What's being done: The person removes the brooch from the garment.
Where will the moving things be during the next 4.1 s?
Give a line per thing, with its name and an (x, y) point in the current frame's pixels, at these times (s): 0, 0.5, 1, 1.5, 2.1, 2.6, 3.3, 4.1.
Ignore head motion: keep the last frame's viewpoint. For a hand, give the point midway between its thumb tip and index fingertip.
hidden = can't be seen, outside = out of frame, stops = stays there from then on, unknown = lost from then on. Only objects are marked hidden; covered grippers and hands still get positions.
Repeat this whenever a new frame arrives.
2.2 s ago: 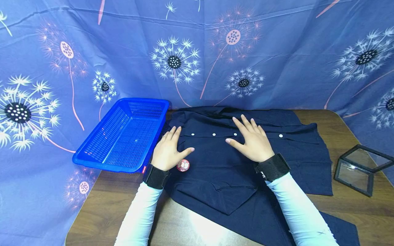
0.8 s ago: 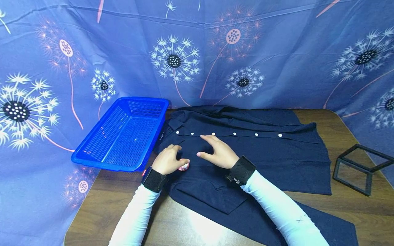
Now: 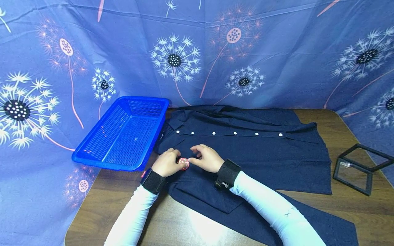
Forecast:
right hand: (193, 155) (191, 159) (189, 161) stops

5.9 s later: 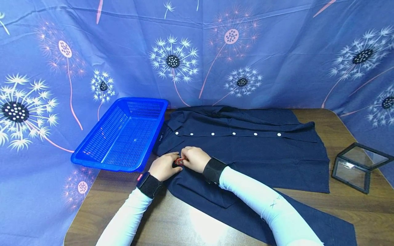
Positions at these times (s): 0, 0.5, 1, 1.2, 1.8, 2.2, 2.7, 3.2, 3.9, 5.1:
right hand: (187, 162) (186, 163) (187, 166) (187, 166) (188, 165) (189, 165) (189, 167) (187, 164) (186, 169) (187, 170)

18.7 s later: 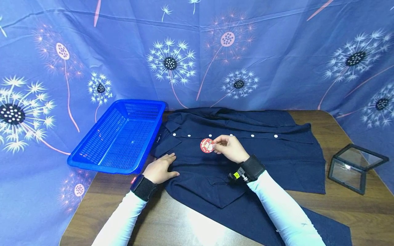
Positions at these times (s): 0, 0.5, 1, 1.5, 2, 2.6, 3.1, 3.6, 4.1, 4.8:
round red brooch: (207, 146) (224, 132) (227, 131) (228, 131) (228, 129) (225, 130) (220, 134) (215, 137) (214, 140) (213, 141)
left hand: (180, 166) (180, 167) (182, 165) (196, 150) (208, 142) (213, 137) (214, 139) (213, 141) stops
right hand: (216, 147) (233, 134) (236, 133) (239, 132) (239, 131) (236, 132) (231, 136) (227, 140) (224, 142) (223, 143)

